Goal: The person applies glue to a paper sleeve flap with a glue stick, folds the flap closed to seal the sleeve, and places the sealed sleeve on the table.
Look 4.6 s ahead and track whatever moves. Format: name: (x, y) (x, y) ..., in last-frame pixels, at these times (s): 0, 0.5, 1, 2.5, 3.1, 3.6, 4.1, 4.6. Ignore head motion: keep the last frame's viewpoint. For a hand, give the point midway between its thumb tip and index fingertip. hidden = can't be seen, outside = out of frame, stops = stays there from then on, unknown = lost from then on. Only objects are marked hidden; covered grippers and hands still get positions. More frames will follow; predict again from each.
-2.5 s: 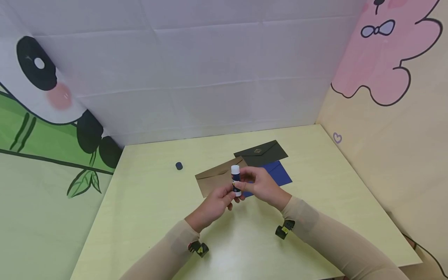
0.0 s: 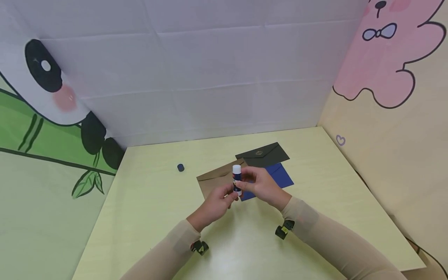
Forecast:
blue and white glue stick: (237, 180) (238, 175) (239, 165) stops
left hand: (234, 191) (235, 187) (236, 178) (235, 177) stops
right hand: (229, 180) (231, 177) (232, 167) stops

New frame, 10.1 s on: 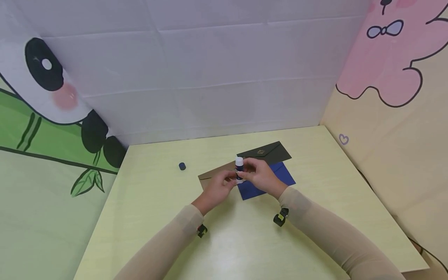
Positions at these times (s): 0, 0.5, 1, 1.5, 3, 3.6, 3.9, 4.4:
left hand: (231, 177) (234, 184) (234, 182) (233, 179) (232, 182) (232, 180) (224, 178) (194, 167)

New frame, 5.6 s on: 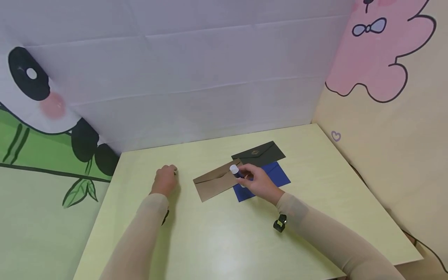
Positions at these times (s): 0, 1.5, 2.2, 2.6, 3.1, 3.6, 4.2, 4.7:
dark blue glue stick cap: (175, 172) (207, 158) (226, 158) (229, 160) (231, 162) (233, 163) stops
left hand: (169, 171) (204, 158) (221, 158) (224, 160) (227, 162) stops

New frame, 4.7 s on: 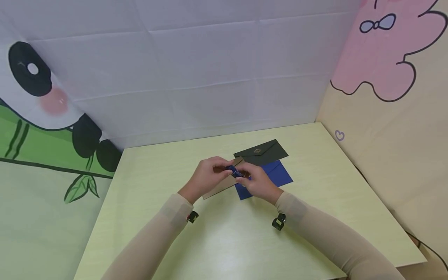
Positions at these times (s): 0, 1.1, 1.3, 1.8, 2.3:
blue and white glue stick: (239, 174) (238, 175) (240, 175) (245, 171) (250, 163)
dark blue glue stick cap: (231, 169) (228, 169) (228, 169) (232, 168) (238, 163)
left hand: (227, 168) (224, 170) (224, 170) (205, 168) (184, 170)
right hand: (228, 176) (226, 177) (228, 174) (233, 170) (238, 163)

